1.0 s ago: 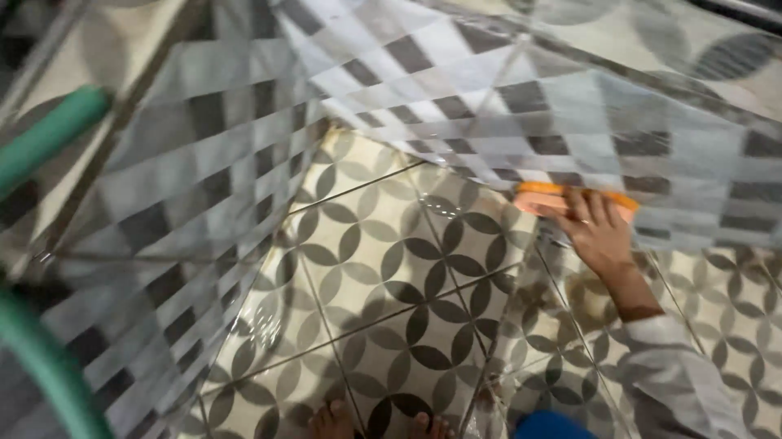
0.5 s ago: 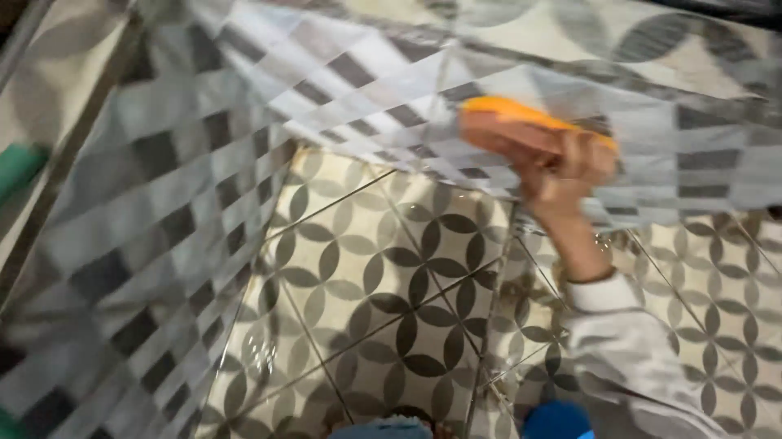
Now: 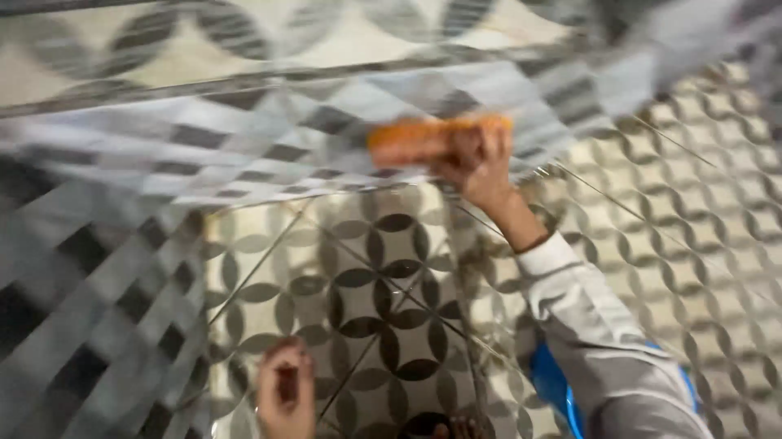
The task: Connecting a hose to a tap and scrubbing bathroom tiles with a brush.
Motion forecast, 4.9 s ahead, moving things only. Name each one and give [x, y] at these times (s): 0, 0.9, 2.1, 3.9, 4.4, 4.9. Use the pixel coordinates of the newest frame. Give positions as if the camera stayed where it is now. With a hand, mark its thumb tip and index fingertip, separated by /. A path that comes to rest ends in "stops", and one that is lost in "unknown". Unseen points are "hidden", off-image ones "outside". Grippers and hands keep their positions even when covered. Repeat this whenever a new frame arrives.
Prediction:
orange scrub brush: [440, 140] [614, 420] [685, 205] hidden [457, 249] [639, 358]
left hand: [309, 365]/[304, 357] [316, 295]/[323, 284] outside unknown
right hand: [433, 176]/[424, 167] [641, 422]/[615, 399] [665, 198]/[654, 197] unknown

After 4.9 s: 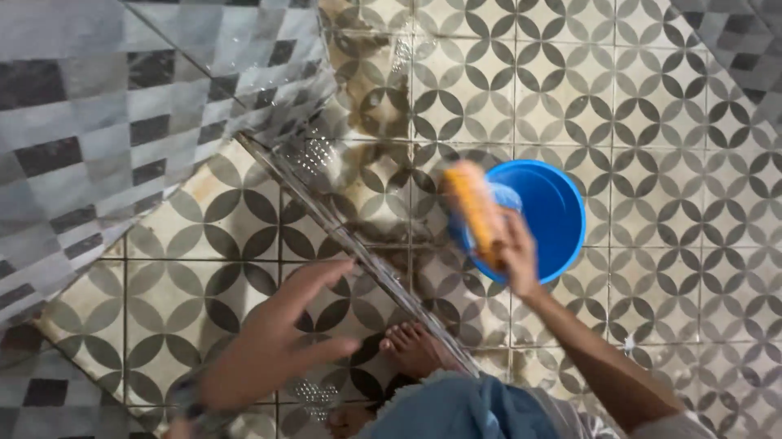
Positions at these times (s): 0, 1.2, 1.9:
orange scrub brush: [474, 213] [381, 147] outside
left hand: [342, 340]/[325, 254] outside outside
right hand: [491, 249]/[484, 210] [384, 183]/[371, 159] outside

